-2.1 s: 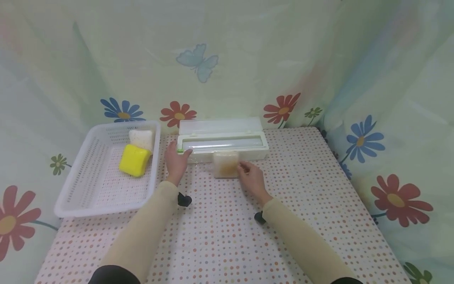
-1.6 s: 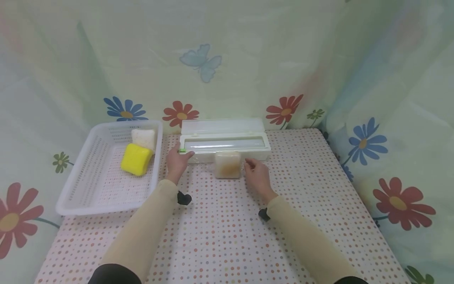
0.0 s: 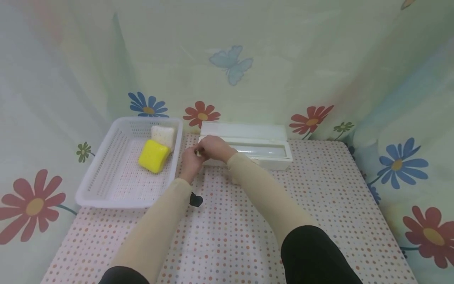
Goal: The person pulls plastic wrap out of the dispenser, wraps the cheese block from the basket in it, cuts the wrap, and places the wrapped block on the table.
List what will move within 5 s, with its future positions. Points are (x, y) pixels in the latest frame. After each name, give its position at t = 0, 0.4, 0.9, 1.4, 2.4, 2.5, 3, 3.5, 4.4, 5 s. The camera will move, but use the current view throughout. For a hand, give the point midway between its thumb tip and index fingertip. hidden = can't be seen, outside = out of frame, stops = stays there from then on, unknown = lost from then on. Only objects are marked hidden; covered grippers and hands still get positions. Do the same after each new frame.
green sliding cutter tab: (199, 152) (199, 154) (200, 155) (204, 155) (216, 155) (217, 155) (231, 156) (241, 157) (264, 158) (273, 158)
right hand: (210, 153) (212, 155) (212, 157) (215, 157) (226, 157) (228, 157) (242, 158) (252, 159) (274, 161) (284, 161)

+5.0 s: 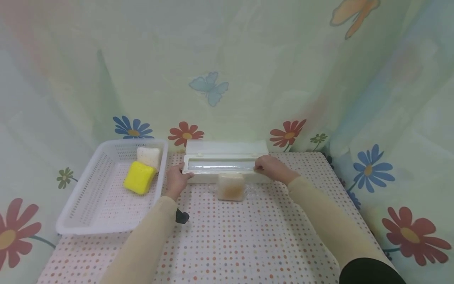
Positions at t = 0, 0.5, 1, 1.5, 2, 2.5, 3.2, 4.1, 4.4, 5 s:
cream and tan cheese block: (231, 188) (231, 188) (231, 188) (231, 188) (231, 188) (231, 188) (231, 188) (232, 187) (231, 187) (235, 197)
green sliding cutter tab: (257, 170) (267, 169) (268, 169) stops
clear plastic wrap sheet: (229, 184) (229, 184) (229, 184) (229, 184) (229, 184) (229, 183) (231, 185) (230, 185) (230, 185) (232, 193)
left hand: (198, 168) (198, 168) (198, 168) (198, 167) (199, 166) (206, 176) (220, 187) (226, 184) (228, 183) (231, 189)
right hand: (267, 171) (277, 172) (279, 172) (282, 172) (280, 171) (269, 176) (263, 184) (254, 183) (254, 180) (255, 188)

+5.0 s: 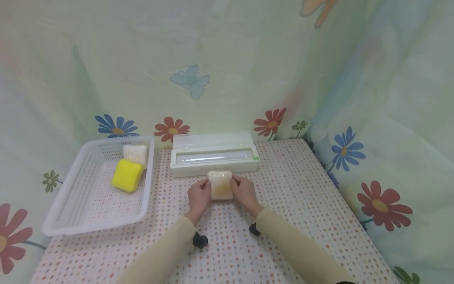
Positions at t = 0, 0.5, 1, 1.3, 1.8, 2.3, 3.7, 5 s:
cream and tan cheese block: (221, 185) (222, 197) (220, 196) (220, 195) (221, 196) (221, 196) (221, 196) (221, 192)
clear plastic wrap sheet: (221, 184) (222, 196) (220, 195) (220, 195) (221, 196) (221, 196) (221, 196) (221, 192)
left hand: (219, 180) (220, 194) (219, 193) (220, 194) (219, 193) (221, 194) (221, 196) (220, 186)
right hand: (242, 177) (243, 189) (243, 189) (242, 188) (244, 188) (243, 189) (245, 192) (242, 186)

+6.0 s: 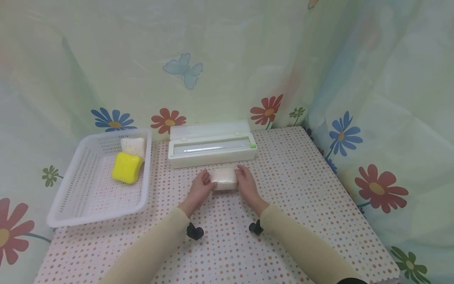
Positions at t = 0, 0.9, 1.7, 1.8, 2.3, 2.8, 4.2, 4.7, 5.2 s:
cream and tan cheese block: (223, 178) (223, 188) (223, 188) (223, 189) (222, 188) (219, 189) (217, 190) (242, 172) (284, 168)
clear plastic wrap sheet: (223, 178) (223, 188) (223, 188) (223, 189) (222, 188) (219, 189) (217, 190) (242, 172) (284, 168)
left hand: (221, 176) (220, 185) (218, 184) (219, 184) (218, 184) (191, 184) (144, 207) stops
right hand: (248, 168) (245, 178) unknown

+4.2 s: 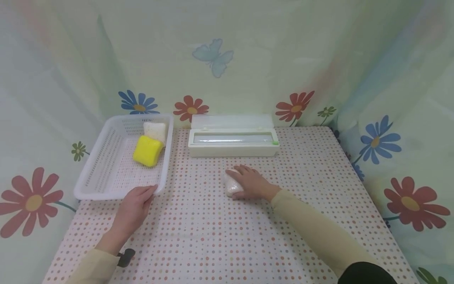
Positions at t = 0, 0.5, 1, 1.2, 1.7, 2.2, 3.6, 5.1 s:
cream and tan cheese block: (235, 184) (262, 169) (307, 170) (307, 180) (305, 185) stops
clear plastic wrap sheet: (235, 184) (262, 169) (307, 170) (307, 180) (305, 185) stops
left hand: (165, 192) (164, 192) (163, 193) (164, 193) (164, 192) (164, 193) (208, 140) (206, 136)
right hand: (239, 183) (267, 170) (313, 171) (314, 179) (313, 185) (313, 181) (276, 140) (277, 135)

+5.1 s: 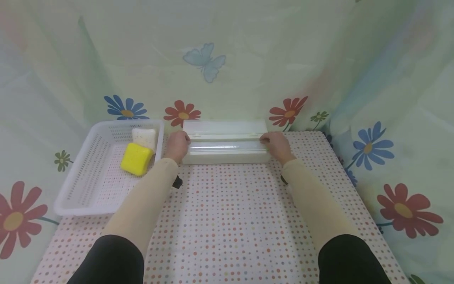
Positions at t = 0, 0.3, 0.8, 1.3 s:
left hand: (199, 142) (197, 141) (194, 140) (190, 136)
right hand: (271, 140) (272, 139) (276, 137) (283, 133)

